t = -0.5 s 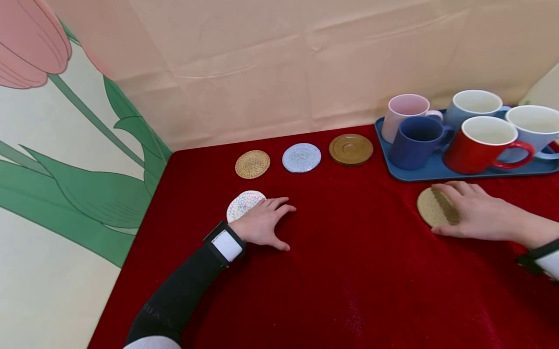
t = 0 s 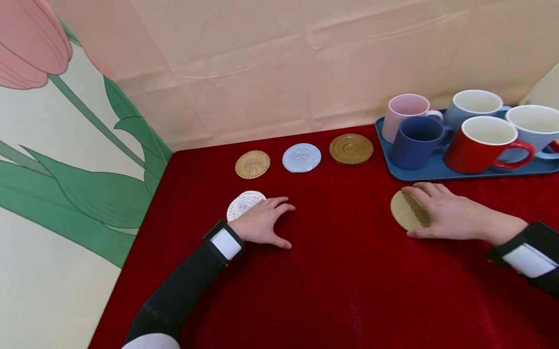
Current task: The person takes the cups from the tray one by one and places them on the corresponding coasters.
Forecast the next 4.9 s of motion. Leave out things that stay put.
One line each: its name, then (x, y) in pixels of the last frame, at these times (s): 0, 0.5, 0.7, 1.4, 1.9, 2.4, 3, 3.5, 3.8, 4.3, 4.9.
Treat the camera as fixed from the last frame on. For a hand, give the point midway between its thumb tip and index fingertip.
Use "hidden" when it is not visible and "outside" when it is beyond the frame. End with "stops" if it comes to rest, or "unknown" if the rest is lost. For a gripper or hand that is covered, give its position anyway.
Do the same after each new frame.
beige woven rope coaster: (412, 210) (383, 211) (376, 211) (355, 209) (343, 208) (333, 208) (318, 210) (309, 209) (307, 208) stops
left hand: (308, 225) (250, 212) (240, 219) stops
right hand: (418, 213) (388, 215) (381, 215) (360, 211) (349, 209) (338, 209) (323, 211) (314, 211) (310, 210) (307, 209) (306, 208)

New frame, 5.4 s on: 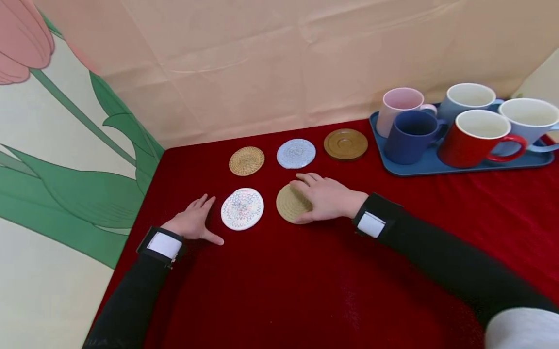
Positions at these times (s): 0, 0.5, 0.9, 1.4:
left hand: (233, 218) (255, 181) (306, 169) (335, 171)
right hand: (309, 201) (365, 177) (418, 147) (429, 127)

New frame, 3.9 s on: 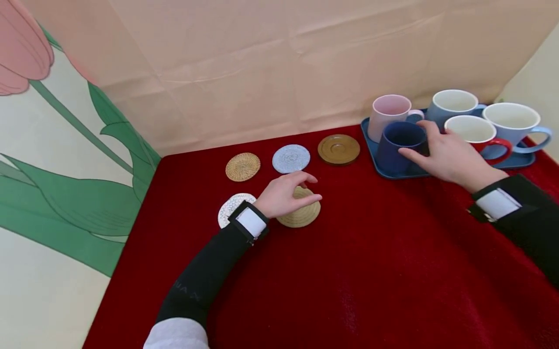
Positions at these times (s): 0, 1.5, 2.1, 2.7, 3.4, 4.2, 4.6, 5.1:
dark blue mug: (400, 147) (402, 151) (403, 150) (404, 149) (404, 149) (369, 140) (332, 141) (279, 145)
left hand: (332, 191) (346, 185) (391, 161) (414, 161) (415, 164) (379, 156) (345, 156) (293, 157)
right hand: (425, 137) (405, 161) (438, 164) (435, 178) stops

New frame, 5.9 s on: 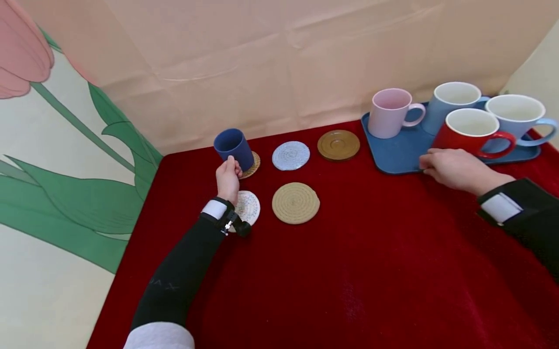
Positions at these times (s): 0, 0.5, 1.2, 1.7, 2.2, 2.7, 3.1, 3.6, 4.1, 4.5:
left hand: (249, 160) (248, 162) (250, 161) (250, 161) (251, 161) (255, 164) (249, 170) (288, 181) (292, 186) (294, 187)
right hand: (437, 174) (436, 174) (436, 174) (436, 173) (436, 174) (436, 173) (436, 174) (435, 173) (418, 157) (417, 107)

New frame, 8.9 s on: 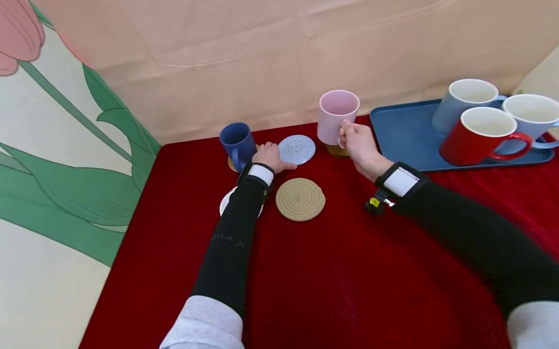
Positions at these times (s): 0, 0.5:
pink mug: (337, 117) (307, 129)
right hand: (356, 128) (327, 140)

